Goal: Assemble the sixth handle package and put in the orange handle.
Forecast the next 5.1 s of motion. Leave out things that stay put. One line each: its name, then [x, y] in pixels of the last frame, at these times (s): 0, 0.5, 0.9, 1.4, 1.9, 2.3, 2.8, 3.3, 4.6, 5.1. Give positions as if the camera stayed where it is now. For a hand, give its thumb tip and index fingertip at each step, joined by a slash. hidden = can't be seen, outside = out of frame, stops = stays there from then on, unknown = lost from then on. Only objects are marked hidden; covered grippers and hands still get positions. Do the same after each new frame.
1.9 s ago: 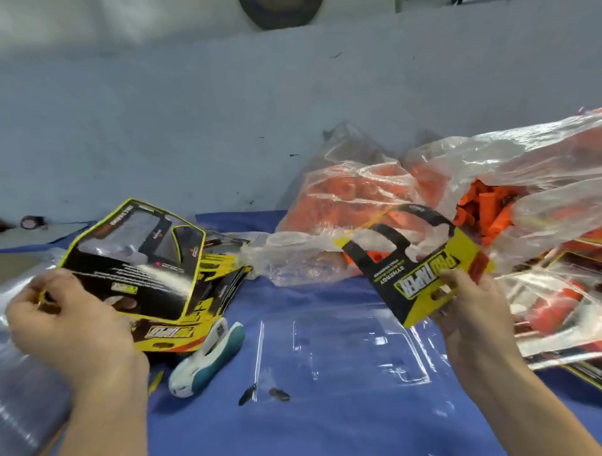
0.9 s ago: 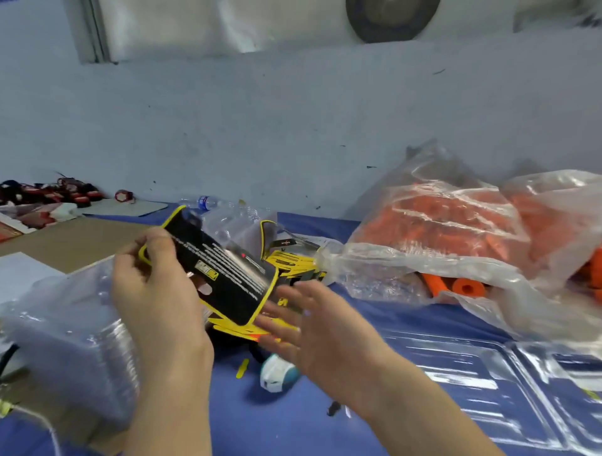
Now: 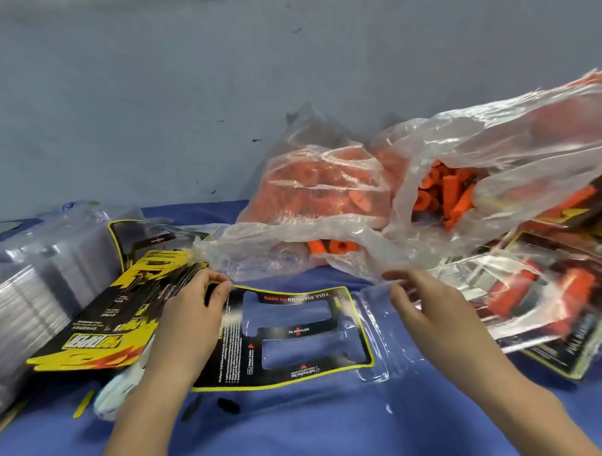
black backing card with yellow border: [280, 337] [289, 345] [287, 350] [289, 347] [294, 344] [295, 344] [296, 344] [293, 344] [285, 344] [284, 343]
left hand: [227, 279]/[227, 284] [233, 292]/[232, 298] [215, 304]/[216, 299] [235, 347]/[235, 326] [221, 344]/[237, 315] [234, 390]/[229, 365] [227, 396]/[228, 363] [223, 403]/[224, 366] [372, 383]/[373, 362] [381, 393]/[376, 367]
right hand: [392, 288]/[378, 278] [373, 311]/[361, 303] [372, 325]/[364, 316] [365, 326]/[356, 313] [363, 324]/[354, 312] [364, 325]/[355, 313] [364, 323]/[355, 311] [365, 324]/[356, 313] [392, 306]/[375, 296] [383, 313]/[361, 313]

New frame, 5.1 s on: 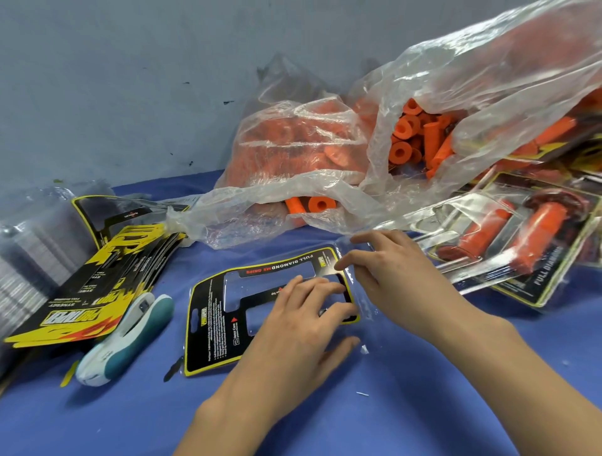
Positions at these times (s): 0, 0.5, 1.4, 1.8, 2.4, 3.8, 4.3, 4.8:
orange handle grip: hidden hidden hidden hidden [315, 208] [232, 225] [276, 218] [259, 187]
left hand: [353, 336]/[349, 314] [340, 307]/[337, 287] [138, 272]/[151, 258] [242, 230]/[256, 218] [312, 208]/[307, 208] [167, 199]/[201, 210] [276, 220]/[270, 214] [214, 206]/[231, 199]
right hand: [355, 263]/[334, 265] [356, 259]/[338, 260] [325, 259]/[309, 261] [341, 236]/[323, 235] [362, 218]/[347, 214] [282, 215]/[273, 208] [281, 215]/[278, 200] [308, 196]/[299, 162]

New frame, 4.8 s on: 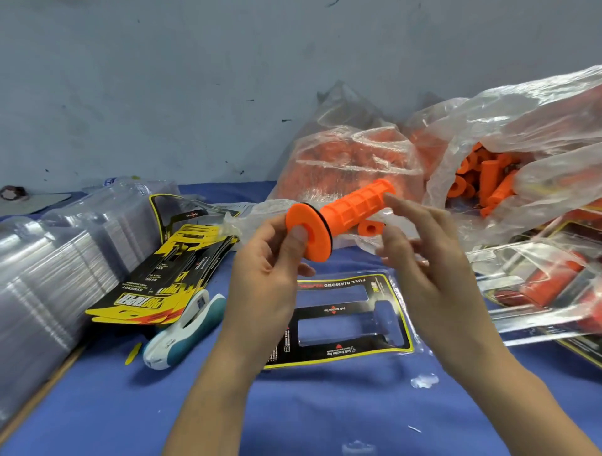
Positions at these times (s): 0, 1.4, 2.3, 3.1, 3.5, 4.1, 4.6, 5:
orange handle grip: [343, 212] [318, 274] [326, 297] [328, 297] [341, 287] stops
orange handle grip: hidden hidden hidden hidden hidden [482, 161] [461, 164] [507, 157]
left hand: [302, 225]/[314, 220] [278, 260]/[277, 282] [286, 281]/[282, 305] [278, 272]/[273, 287] [313, 252]/[312, 270] [490, 178]/[491, 169] [464, 169]/[462, 173] [504, 144]/[501, 159]
right hand: [392, 227]/[384, 194] [387, 300]/[380, 283] [384, 306]/[378, 296] [384, 290]/[374, 279] [438, 233]/[428, 221] [536, 195]/[531, 191] [557, 203]/[551, 200] [546, 185]/[537, 179]

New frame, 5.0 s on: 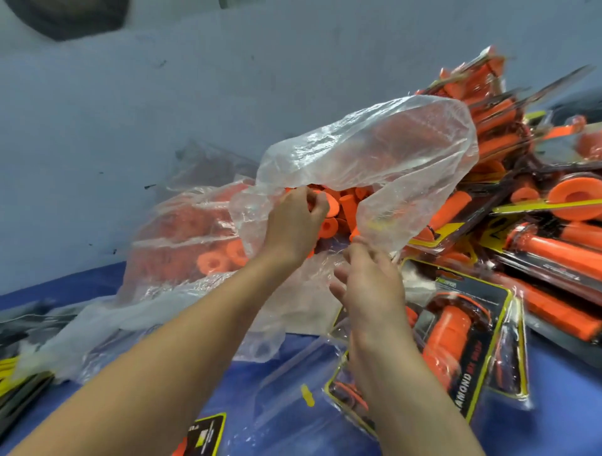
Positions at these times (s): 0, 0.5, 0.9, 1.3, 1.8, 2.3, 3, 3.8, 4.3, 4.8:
black backing card with yellow border: [199, 437] [199, 437] [199, 437] [199, 437] [199, 437] [199, 437] [199, 437] [186, 431] [173, 446] outside
clear plastic clamshell package: [277, 404] [277, 404] [277, 404] [277, 404] [277, 404] [277, 404] [264, 420] [247, 432] [239, 440] outside
orange handle grip: [325, 205] [125, 381] [23, 438] outside outside outside outside outside stops
left hand: [318, 193]/[318, 210] [126, 385]/[93, 366] outside/[32, 413] outside outside outside outside outside outside outside
right hand: [348, 241]/[344, 232] [143, 370]/[137, 362] [50, 425]/[29, 414] outside outside [210, 443]/[201, 421] outside/[198, 441] outside/[205, 449] outside/[214, 450] outside/[206, 450]

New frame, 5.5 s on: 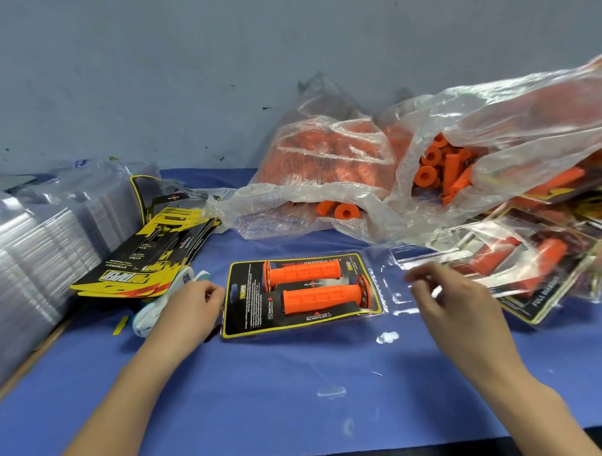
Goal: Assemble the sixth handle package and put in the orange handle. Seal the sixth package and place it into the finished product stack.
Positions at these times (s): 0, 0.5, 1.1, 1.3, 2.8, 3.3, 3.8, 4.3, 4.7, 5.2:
black backing card with yellow border: [299, 291] [299, 291] [299, 291] [299, 291] [332, 284] [331, 281] [320, 285] [350, 282] [323, 290] [323, 289]
clear plastic clamshell package: [378, 280] [374, 278] [334, 280] [296, 289] [329, 284] [330, 282] [316, 286] [343, 284] [319, 292] [321, 291]
orange handle grip: [303, 273] [303, 273] [303, 273] [303, 273] [336, 271] [336, 268] [327, 269] [351, 268] [324, 272] [321, 271]
orange handle grip: [325, 298] [325, 298] [325, 298] [325, 298] [355, 290] [355, 289] [345, 291] [371, 285] [353, 283] [353, 282]
left hand: [217, 288]/[218, 311] [213, 285]/[210, 309] [215, 285]/[216, 302] [215, 289]/[212, 309] [286, 304]/[284, 306] [262, 307]/[266, 302] [355, 312]/[351, 317] [304, 308]/[297, 310] [312, 327]/[307, 332] [274, 329]/[301, 321]
right hand: [418, 285]/[405, 284] [408, 299]/[405, 324] [362, 305]/[360, 293] [354, 344]/[347, 312] [398, 308]/[402, 307] [412, 319]/[384, 304] [381, 320]/[374, 318] [412, 298]/[410, 296] [388, 305]/[368, 294] [375, 311]/[362, 310]

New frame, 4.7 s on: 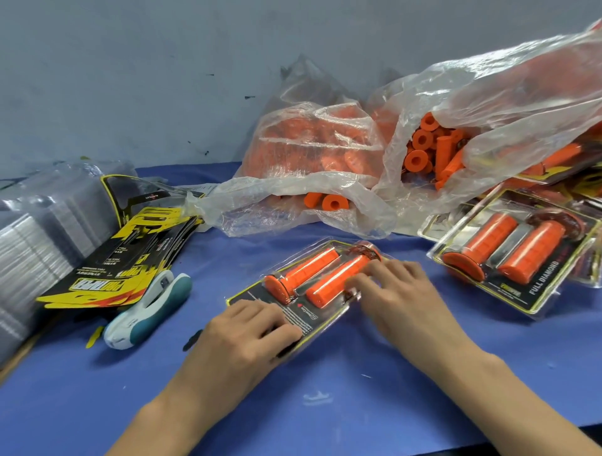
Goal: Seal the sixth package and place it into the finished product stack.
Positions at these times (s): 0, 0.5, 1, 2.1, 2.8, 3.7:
black backing card with yellow border: [303, 291] [305, 290] [314, 292] [302, 295] [287, 287] [312, 292]
clear plastic clamshell package: [303, 291] [305, 290] [314, 292] [302, 295] [290, 287] [315, 288]
orange handle grip: [305, 271] [303, 270] [302, 274] [282, 285] [268, 287] [303, 306]
orange handle grip: [339, 279] [338, 279] [338, 272] [307, 268] [279, 264] [283, 278]
left hand: [295, 330]/[290, 336] [256, 333]/[283, 324] [282, 325]/[291, 322] [302, 333]/[309, 333] [298, 320]/[292, 328] [280, 319]/[263, 327]
right hand: [377, 301]/[356, 290] [364, 308]/[349, 308] [328, 320]/[331, 325] [370, 324]/[334, 300] [325, 328]/[334, 339] [334, 317]/[351, 326]

